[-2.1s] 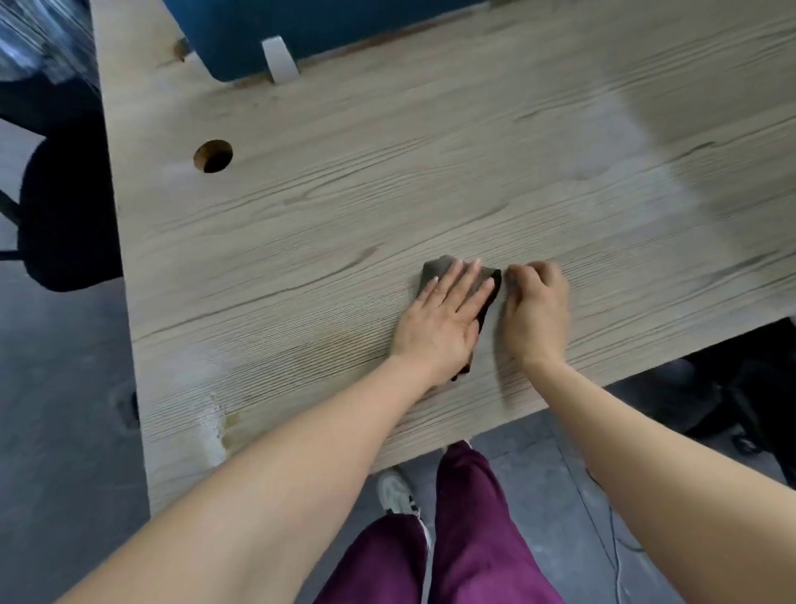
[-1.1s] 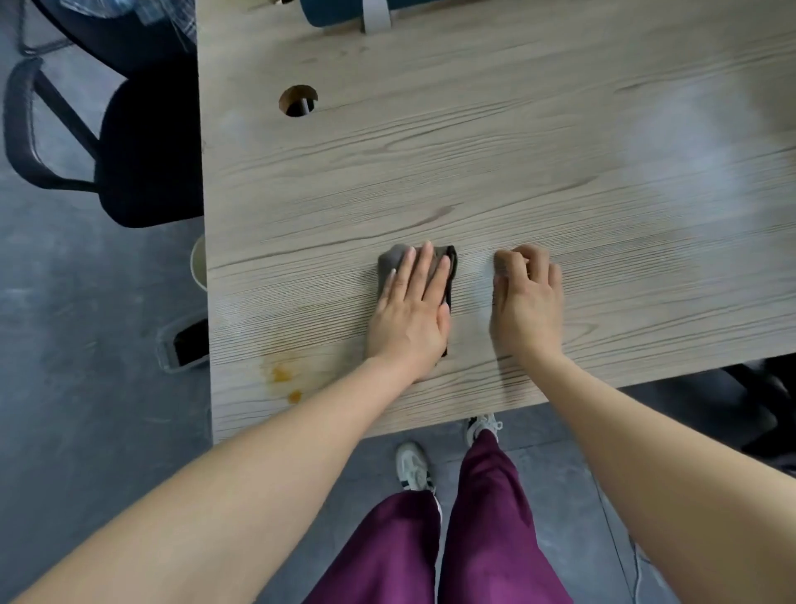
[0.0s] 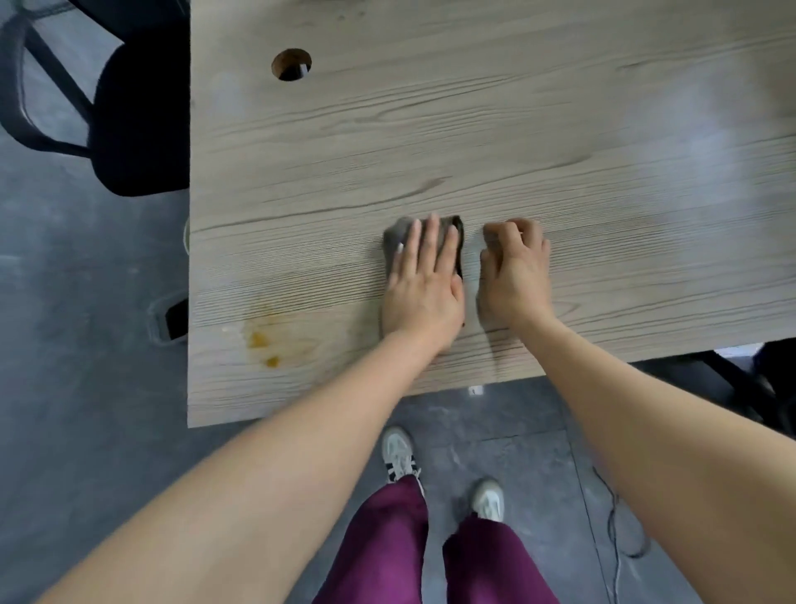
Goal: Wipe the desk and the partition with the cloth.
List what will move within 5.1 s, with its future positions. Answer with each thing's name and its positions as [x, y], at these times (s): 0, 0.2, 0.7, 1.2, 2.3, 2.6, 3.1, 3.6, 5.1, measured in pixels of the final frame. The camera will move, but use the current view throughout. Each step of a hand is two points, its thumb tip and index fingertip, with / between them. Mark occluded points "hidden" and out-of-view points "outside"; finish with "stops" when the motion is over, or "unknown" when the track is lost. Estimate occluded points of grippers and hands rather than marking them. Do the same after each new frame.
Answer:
dark gray cloth: [423, 259] [461, 287] [531, 301] [563, 316] [396, 342] [328, 280] [354, 270] [349, 257] [222, 264]
left hand: [453, 267]/[448, 217] [478, 299]/[484, 248] [564, 320]/[563, 266] [592, 332]/[591, 277] [424, 354]/[417, 303] [358, 282]/[337, 242] [382, 272]/[362, 231] [376, 253]/[359, 213] [246, 264]/[229, 225]
right hand: [493, 246]/[489, 231] [554, 253]/[543, 243] [609, 305]/[596, 292] [615, 306]/[601, 284] [498, 325]/[473, 296] [499, 322]/[476, 297] [499, 324]/[476, 301] [497, 322]/[475, 298] [359, 251]/[352, 231]

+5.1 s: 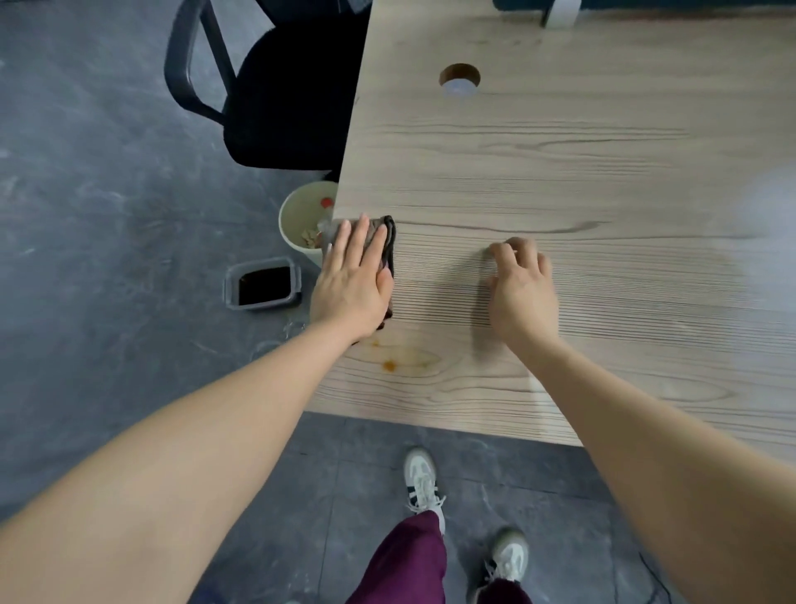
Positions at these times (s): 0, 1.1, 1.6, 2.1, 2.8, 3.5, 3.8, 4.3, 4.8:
dark gray cloth: [359, 258] [331, 279] [338, 294] [364, 308] [387, 316] [478, 358] [446, 321] [527, 356] [553, 361]
left hand: [383, 263]/[375, 221] [352, 283]/[344, 245] [360, 295]/[350, 256] [389, 310]/[376, 271] [426, 321]/[405, 281] [516, 376]/[504, 327] [485, 327]/[466, 285] [557, 371]/[546, 321] [585, 376]/[579, 326]
right hand: [498, 277]/[493, 255] [505, 278]/[492, 256] [541, 324]/[525, 294] [560, 363]/[540, 330] [573, 361]/[552, 335] [666, 401]/[649, 372] [696, 415]/[679, 389] [753, 438]/[732, 406] [762, 455]/[744, 419]

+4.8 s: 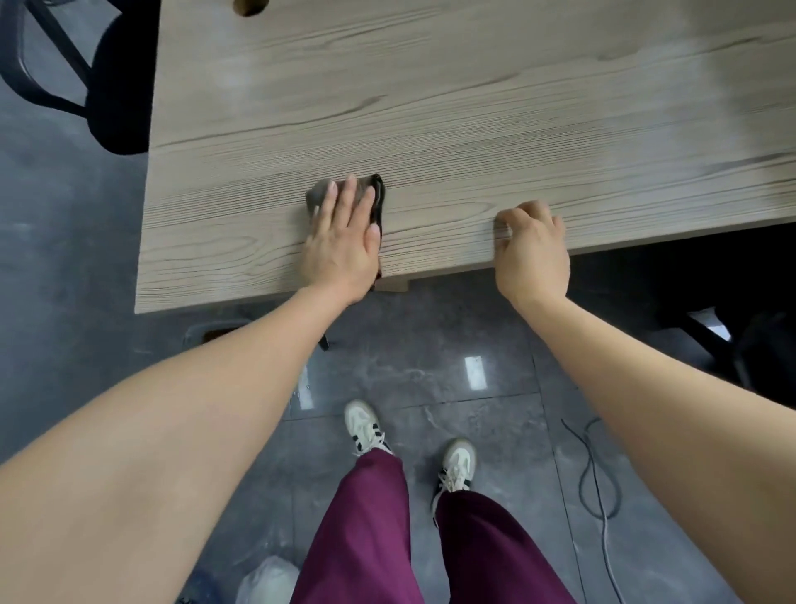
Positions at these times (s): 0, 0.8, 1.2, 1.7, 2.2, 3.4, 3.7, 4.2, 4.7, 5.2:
dark gray cloth: [346, 215] [222, 272] [177, 281] [243, 267] [384, 244] [687, 197] [690, 191] outside outside outside
left hand: [372, 220]/[363, 182] [238, 302]/[248, 256] [189, 315]/[199, 269] [238, 292]/[275, 249] [380, 271]/[420, 227] [684, 240]/[734, 177] [673, 232]/[735, 172] outside outside outside
right hand: [517, 246]/[504, 224] [306, 285]/[289, 257] [276, 293]/[261, 264] [335, 265]/[330, 245] [482, 240]/[495, 221] [743, 200]/[740, 179] [751, 199]/[744, 178] outside outside outside

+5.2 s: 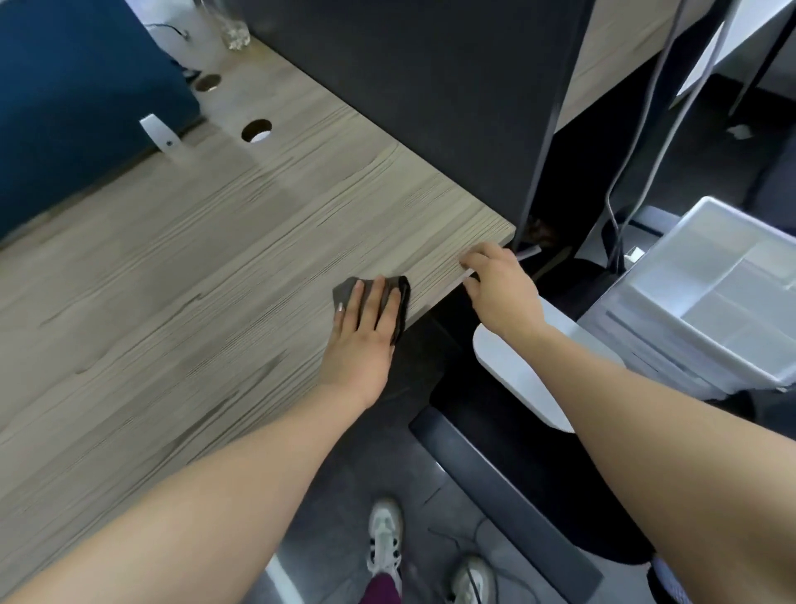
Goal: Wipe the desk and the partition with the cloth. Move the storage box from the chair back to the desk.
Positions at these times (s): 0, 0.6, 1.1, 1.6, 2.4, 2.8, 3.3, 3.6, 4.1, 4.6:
dark gray cloth: [369, 310] [463, 233] [478, 238] [468, 246] [193, 392] outside outside hidden hidden hidden
translucent storage box with drawers: [696, 305] [696, 305] [696, 305] [696, 305] [696, 305] [696, 305] [696, 305] [696, 305] [696, 305] [675, 314]
left hand: [390, 335]/[390, 279] [483, 256]/[485, 207] [479, 266]/[516, 230] [468, 276]/[497, 254] [216, 406]/[233, 360] outside [27, 442]/[57, 404] [227, 350]/[255, 313] [659, 307]/[670, 279] [673, 264]/[653, 229]
right hand: [473, 274]/[463, 256] [535, 248]/[528, 212] [529, 255]/[517, 212] [532, 257]/[532, 221] [337, 368]/[331, 311] [19, 475]/[32, 418] [103, 438]/[130, 384] [328, 357]/[347, 299] outside outside

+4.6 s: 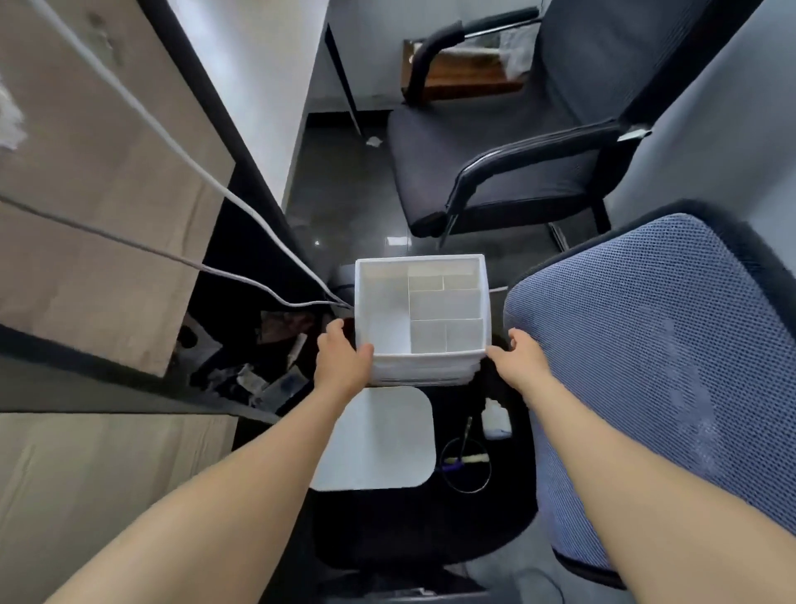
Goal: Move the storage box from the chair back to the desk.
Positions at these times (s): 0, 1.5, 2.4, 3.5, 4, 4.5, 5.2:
translucent storage box with drawers: [420, 319] [454, 380] hidden outside outside outside outside
left hand: [367, 340]/[339, 318] [307, 502]/[303, 436] unknown
right hand: [488, 346]/[511, 329] [647, 416]/[607, 360] unknown

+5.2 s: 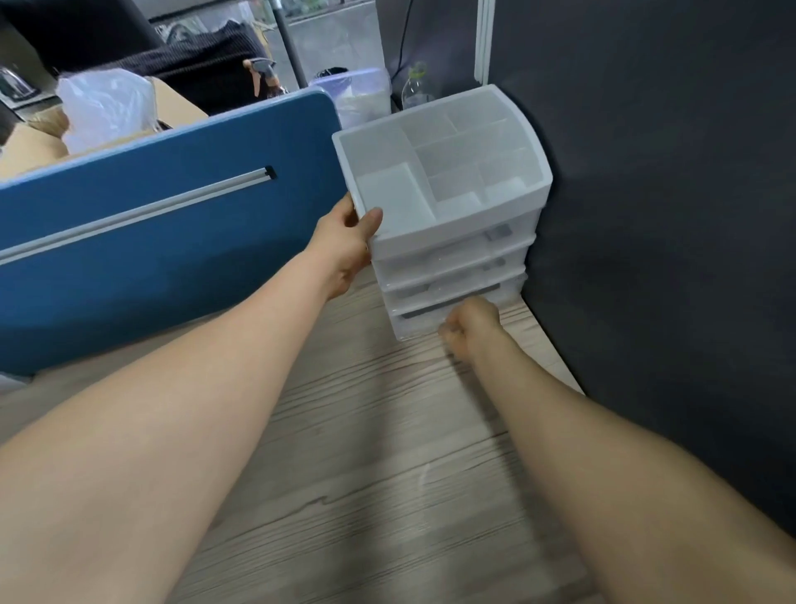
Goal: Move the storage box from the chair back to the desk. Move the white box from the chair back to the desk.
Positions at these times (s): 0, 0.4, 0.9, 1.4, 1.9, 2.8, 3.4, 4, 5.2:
left hand: [377, 213]/[370, 193] [379, 213]/[371, 193] [376, 203]/[374, 203] [381, 269]/[395, 258] [378, 268]/[391, 262] outside outside outside/[601, 590] outside
right hand: [459, 323]/[454, 302] [457, 309]/[457, 303] [460, 336]/[457, 326] [455, 305]/[449, 304] [461, 312]/[459, 290] outside outside outside outside

